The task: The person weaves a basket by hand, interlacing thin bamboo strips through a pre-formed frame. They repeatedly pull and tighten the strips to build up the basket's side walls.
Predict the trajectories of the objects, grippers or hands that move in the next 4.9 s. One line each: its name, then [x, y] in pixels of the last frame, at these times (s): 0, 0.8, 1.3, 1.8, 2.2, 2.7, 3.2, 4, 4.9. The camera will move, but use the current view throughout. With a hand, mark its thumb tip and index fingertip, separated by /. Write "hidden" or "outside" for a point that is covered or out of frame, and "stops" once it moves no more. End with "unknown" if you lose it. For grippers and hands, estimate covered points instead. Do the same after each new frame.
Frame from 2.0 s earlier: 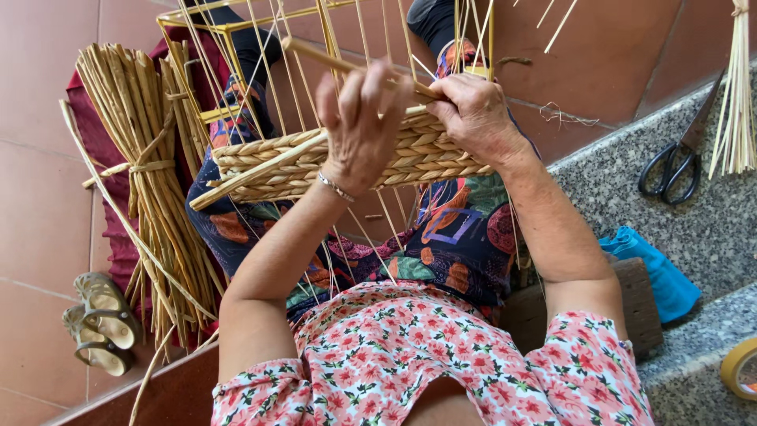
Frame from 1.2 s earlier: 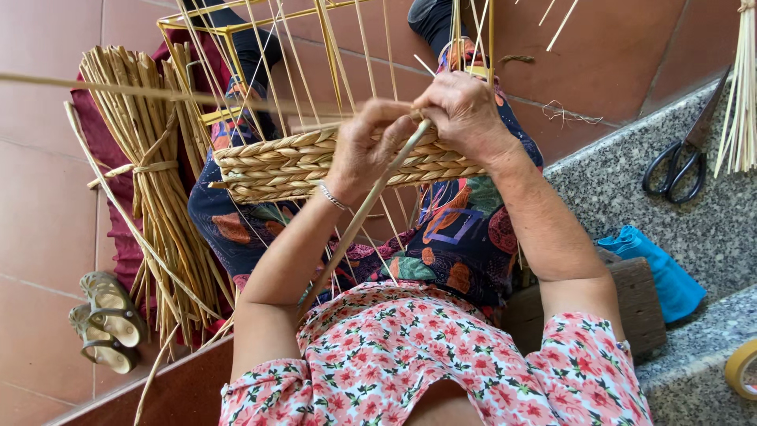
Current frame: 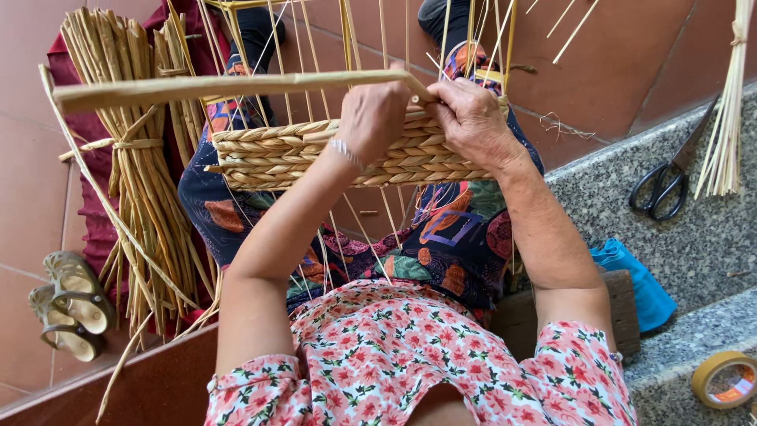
long dried water hyacinth stalk: hidden hidden hidden hidden hidden hidden hidden [191, 154] [218, 188]
left hand: [401, 91]/[397, 81] [358, 114]/[350, 91] [374, 160]/[357, 135] [366, 101]/[354, 67] [400, 73]/[388, 71] [371, 124]/[365, 101] [286, 131]/[282, 119] [209, 170]/[205, 171] [226, 192]/[212, 186]
right hand: [430, 103]/[429, 97] [408, 108]/[413, 109] [410, 88]/[408, 76] [410, 107]/[404, 96] [413, 103]/[410, 96] [401, 109]/[401, 106] [399, 102]/[408, 109] [401, 101]/[411, 107] [379, 116]/[372, 94]

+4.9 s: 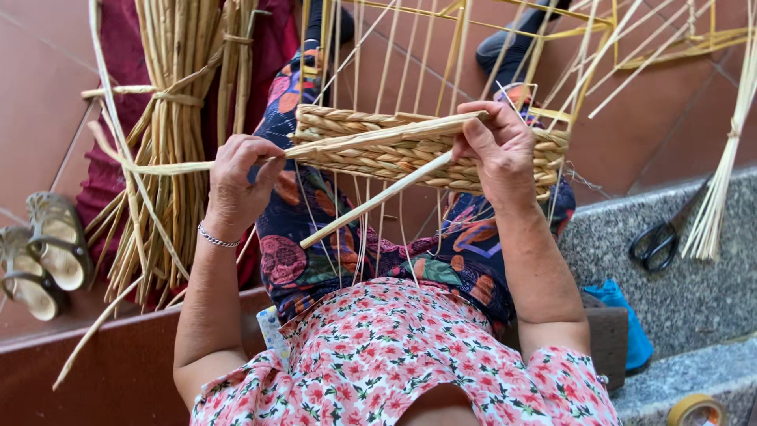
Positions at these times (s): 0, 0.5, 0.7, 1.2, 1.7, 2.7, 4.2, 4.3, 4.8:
woven basket on yellow wire frame: [428, 148] [428, 148] [431, 158] [429, 158] [431, 156] stops
long dried water hyacinth stalk: [290, 151] [302, 150] [277, 151] [276, 146] [274, 141] [295, 205] [388, 200] [388, 197] [414, 164]
left hand: [286, 159]/[277, 149] [436, 129]/[433, 122] [435, 120]/[431, 117] [464, 136]/[458, 126] [430, 172]/[433, 152] [447, 116]/[441, 123] [425, 118]/[422, 113] [446, 100]/[445, 91] [386, 178]/[384, 168]
right hand: [469, 125]/[463, 105] [490, 125]/[498, 104] [476, 127]/[481, 115] [478, 148]/[485, 142] [469, 117]/[473, 99] [474, 123]/[467, 118] [463, 118]/[468, 108] [464, 122]/[471, 107] [454, 114]/[445, 107]

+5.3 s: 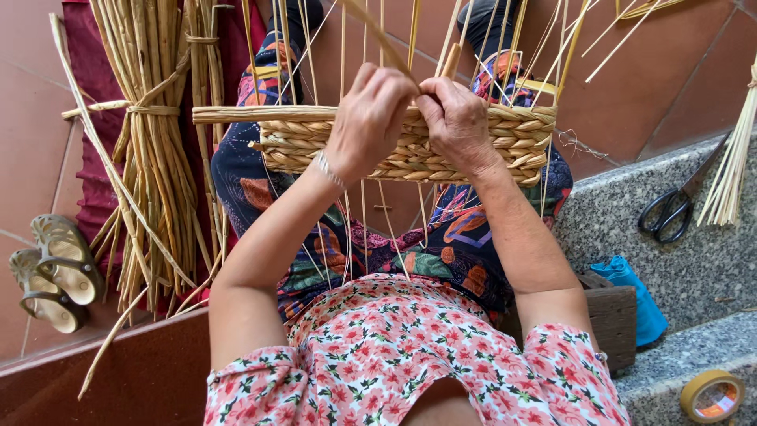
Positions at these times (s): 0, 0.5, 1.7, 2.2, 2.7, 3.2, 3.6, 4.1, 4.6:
woven basket on yellow wire frame: [405, 142] [407, 144] [418, 139] [408, 136] [407, 135] [407, 140] [415, 140] [416, 140] [423, 142]
long dried water hyacinth stalk: [378, 35] [418, 34] [349, 61] [305, 41] [228, 54] [246, 98] [304, 100] [364, 46] [305, 126]
left hand: [400, 92]/[401, 83] [396, 64]/[406, 42] [290, 96]/[282, 95] [255, 82]/[265, 89] [202, 89]/[214, 91] [236, 104]/[253, 113] [287, 93]/[281, 95] [401, 77]/[391, 78] [371, 116]/[363, 85]
right hand: [421, 96]/[423, 87] [410, 98]/[414, 100] [564, 94]/[574, 87] [548, 101]/[563, 87] [554, 101]/[564, 94] [522, 102]/[530, 95] [398, 116]/[391, 96] [409, 94]/[405, 90] [399, 100]/[396, 100]

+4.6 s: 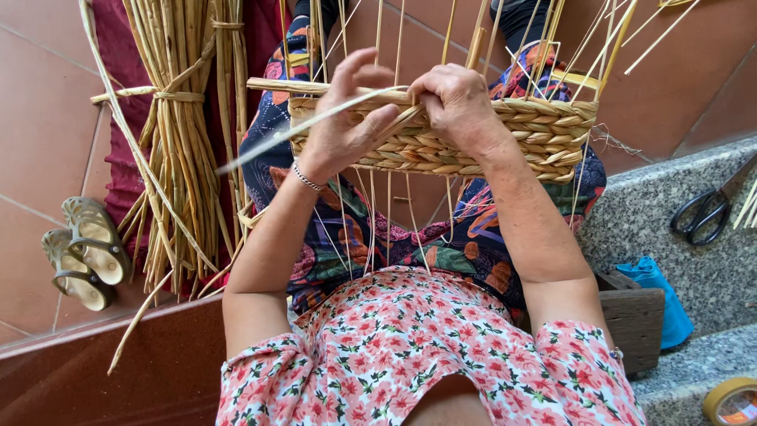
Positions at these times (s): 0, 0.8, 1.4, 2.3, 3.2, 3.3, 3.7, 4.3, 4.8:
woven basket on yellow wire frame: [440, 136] [436, 132] [442, 128] [458, 132] [442, 132] [441, 129] [459, 135] [463, 137] [465, 132]
long dried water hyacinth stalk: [319, 118] [237, 66] [399, 26] [256, 93] [266, 114] [272, 113] [282, 156] [347, 148] [347, 127]
left hand: [387, 110]/[381, 77] [343, 74]/[344, 71] [412, 69]/[402, 63] [352, 97]/[344, 100] [357, 77]/[340, 68] [368, 75]/[357, 67] [369, 78]/[374, 85] [342, 109]/[330, 112] [334, 134]/[321, 125]
right hand: [417, 92]/[414, 91] [405, 97]/[402, 82] [419, 80]/[415, 73] [408, 73]/[414, 80] [394, 86]/[388, 79] [394, 85]/[388, 80] [402, 79]/[397, 71] [396, 79]/[398, 91] [385, 72]/[375, 65]

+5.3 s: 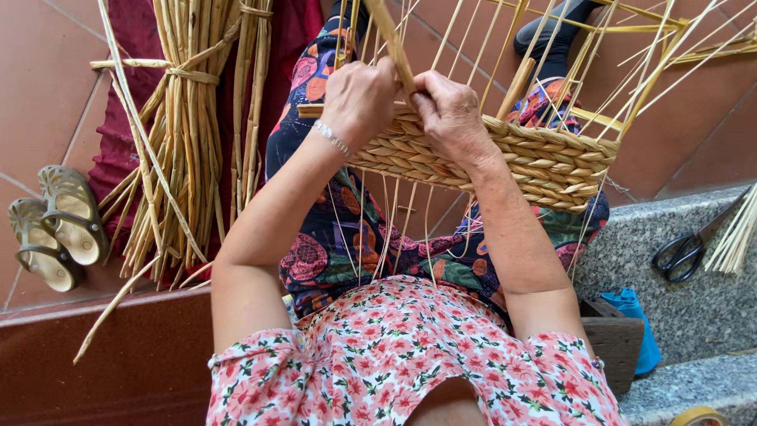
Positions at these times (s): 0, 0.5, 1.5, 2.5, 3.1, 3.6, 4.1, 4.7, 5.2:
long dried water hyacinth stalk: [388, 35] [350, 30] [337, 119] [279, 125] [309, 123] [184, 92] [360, 47] [248, 86] [245, 102]
left hand: [394, 81]/[388, 76] [347, 53]/[366, 73] [348, 126]/[331, 122] [373, 99]/[367, 81] [334, 87]/[324, 89] [305, 96]/[286, 100] [360, 64]/[354, 62] [312, 74]/[336, 78] [318, 94]/[305, 89]
right hand: [412, 95]/[412, 89] [415, 85]/[411, 80] [390, 86]/[386, 83] [382, 94]/[376, 87] [381, 79]/[399, 58] [370, 83]/[366, 73] [375, 91]/[369, 85] [365, 91]/[357, 88] [361, 85]/[369, 64]

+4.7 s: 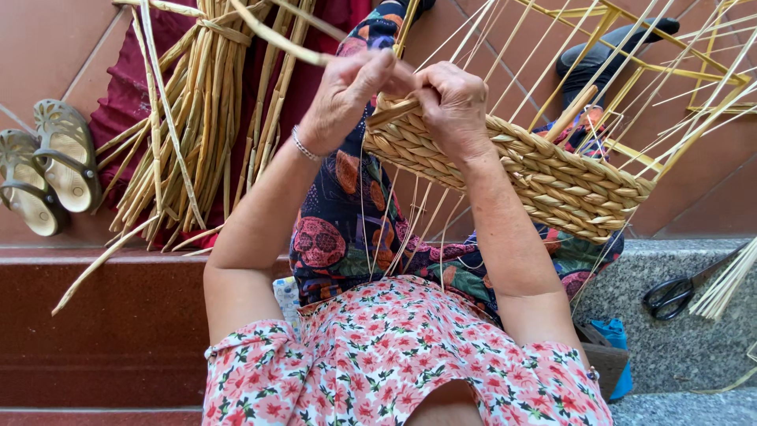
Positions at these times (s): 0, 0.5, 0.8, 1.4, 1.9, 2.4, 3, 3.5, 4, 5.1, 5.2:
woven basket on yellow wire frame: [506, 163] [504, 164] [502, 161] [499, 160] [501, 159] [466, 148] [448, 144] [456, 155] [561, 189] stops
long dried water hyacinth stalk: [302, 53] [289, 69] [290, 58] hidden hidden hidden hidden hidden hidden hidden hidden
tied bundle of thin bamboo strips: [726, 282] [726, 282] [726, 282] [726, 282] [726, 282] [726, 282] outside outside outside [725, 179] [717, 175]
left hand: [383, 56]/[400, 65] [369, 76]/[355, 68] [388, 116]/[370, 102] [380, 69]/[394, 62] [377, 64]/[372, 56] [313, 66]/[321, 57] [297, 55]/[301, 64] [309, 54]/[307, 55] [478, 75]/[474, 74] [641, 34]/outside [636, 26]/outside
right hand: [418, 84]/[411, 80] [415, 76]/[429, 57] [411, 79]/[405, 68] [404, 73]/[402, 64] [436, 83]/[432, 66] [694, 183]/[695, 178] unknown

